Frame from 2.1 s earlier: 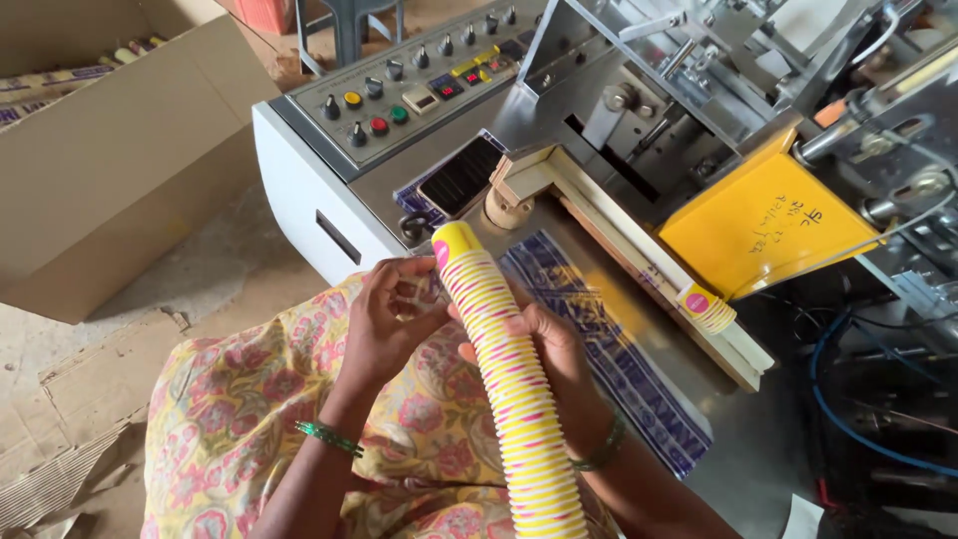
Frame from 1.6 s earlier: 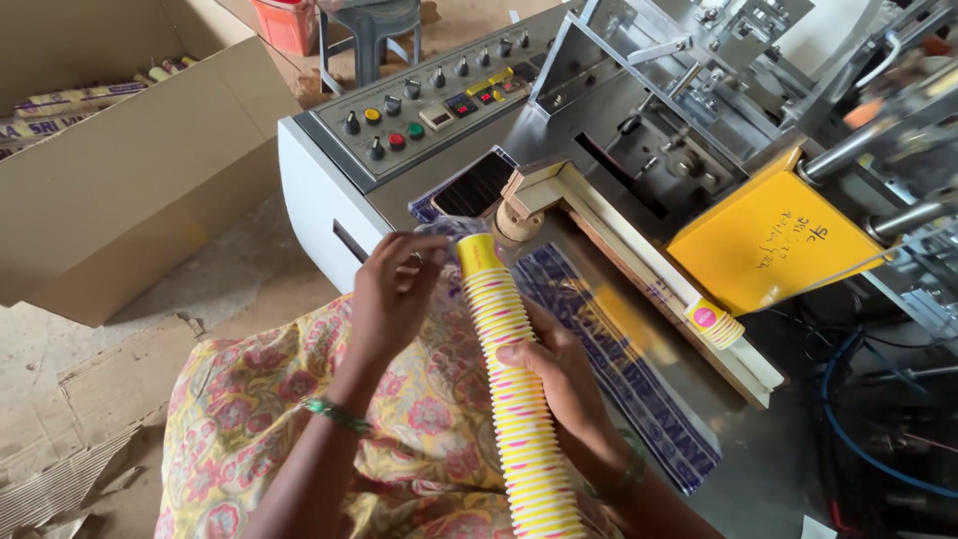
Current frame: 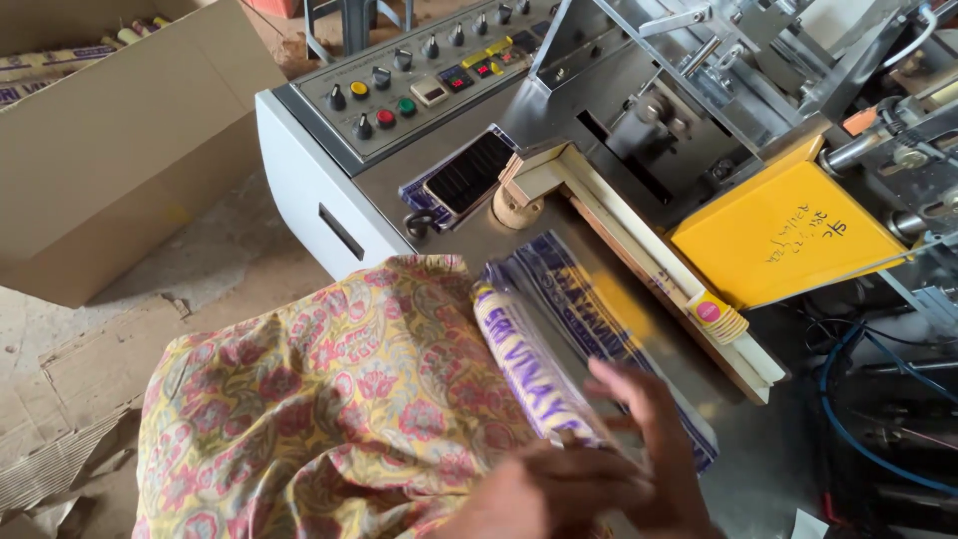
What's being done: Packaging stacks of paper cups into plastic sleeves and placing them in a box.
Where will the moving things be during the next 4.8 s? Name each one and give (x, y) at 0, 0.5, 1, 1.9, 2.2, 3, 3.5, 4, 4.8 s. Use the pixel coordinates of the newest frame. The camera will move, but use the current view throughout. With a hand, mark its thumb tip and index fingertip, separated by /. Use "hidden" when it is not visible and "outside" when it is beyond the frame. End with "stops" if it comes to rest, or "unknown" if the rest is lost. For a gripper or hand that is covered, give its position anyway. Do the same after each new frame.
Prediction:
long stack of yellow paper cups: (542, 386) (579, 334) (517, 346) (567, 357) (589, 390) (589, 358) (568, 341) (552, 345) (590, 395)
clear plastic sleeve with purple print: (542, 386) (614, 333) (626, 344) (565, 337) (589, 371) (627, 352) (619, 334) (571, 336) (598, 395)
left hand: (576, 523)/(622, 489) (596, 455)/(590, 287) (617, 375)/(620, 314) (596, 350)/(591, 325) (602, 371)/(583, 351) (574, 357)/(590, 320) (516, 389)/(525, 356) (548, 332)/(588, 306) (581, 389)/(588, 340)
right hand: (574, 451)/(593, 372) (683, 332)/(690, 323) (725, 373)/(729, 351) (627, 317)/(631, 320) (674, 317)/(666, 320) (698, 353)/(698, 305) (707, 309)/(699, 294) (602, 407)/(600, 382) (615, 334)/(602, 311)

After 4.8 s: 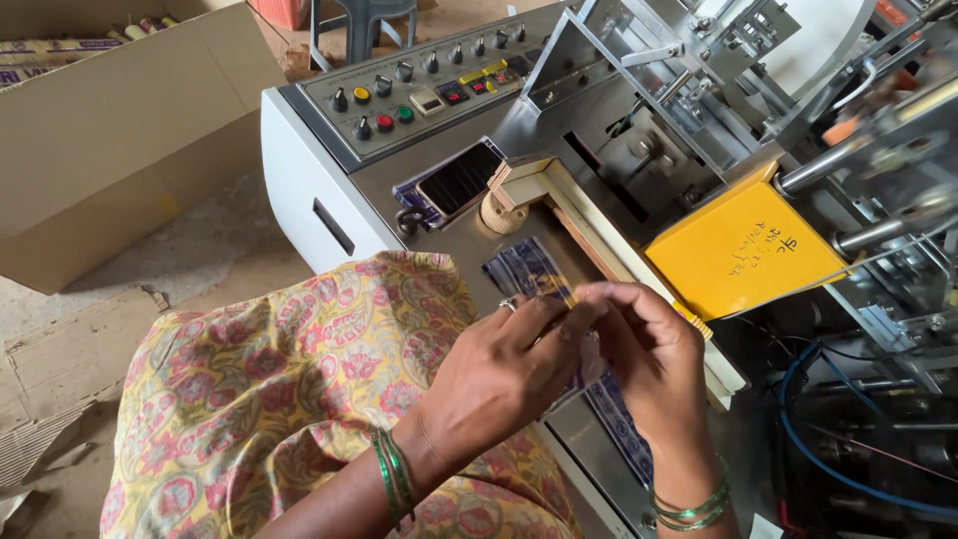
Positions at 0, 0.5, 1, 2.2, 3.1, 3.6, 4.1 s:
long stack of yellow paper cups: (576, 364) (550, 371) (562, 349) outside hidden hidden hidden
clear plastic sleeve with purple print: (584, 364) (550, 371) (570, 344) outside hidden hidden hidden
short stack of yellow paper cups: (695, 322) (695, 322) (695, 322) (695, 322) (622, 228) (574, 190) (574, 190)
left hand: (569, 355)/(579, 309) (551, 340)/(547, 335) (564, 319)/(570, 320) (307, 193)/(223, 133) (360, 293)/(361, 286) (365, 290)/(373, 291) (374, 295)/(377, 292)
right hand: (601, 312)/(591, 291) (571, 344)/(592, 325) (607, 323)/(615, 325) (618, 322)/(627, 312) (628, 291)/(670, 287) (426, 280)/(430, 269) (431, 291)/(429, 284)

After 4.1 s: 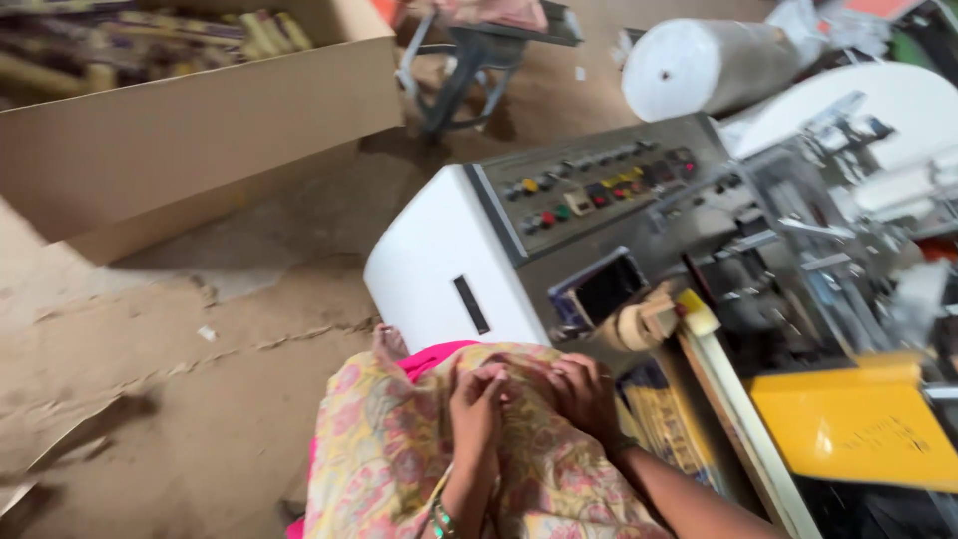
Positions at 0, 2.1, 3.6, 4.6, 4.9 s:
sleeved stack of yellow cups: hidden (209, 170) (266, 171) (338, 152) (334, 143)
left hand: (500, 373)/(502, 371) (319, 445)/(315, 444) (288, 168)/(261, 155) (314, 194)/(290, 167) (315, 189)/(290, 173)
right hand: (551, 381)/(551, 374) (450, 297)/(449, 294) (338, 163)/(341, 128) (369, 154)/(375, 132) (344, 127)/(366, 109)

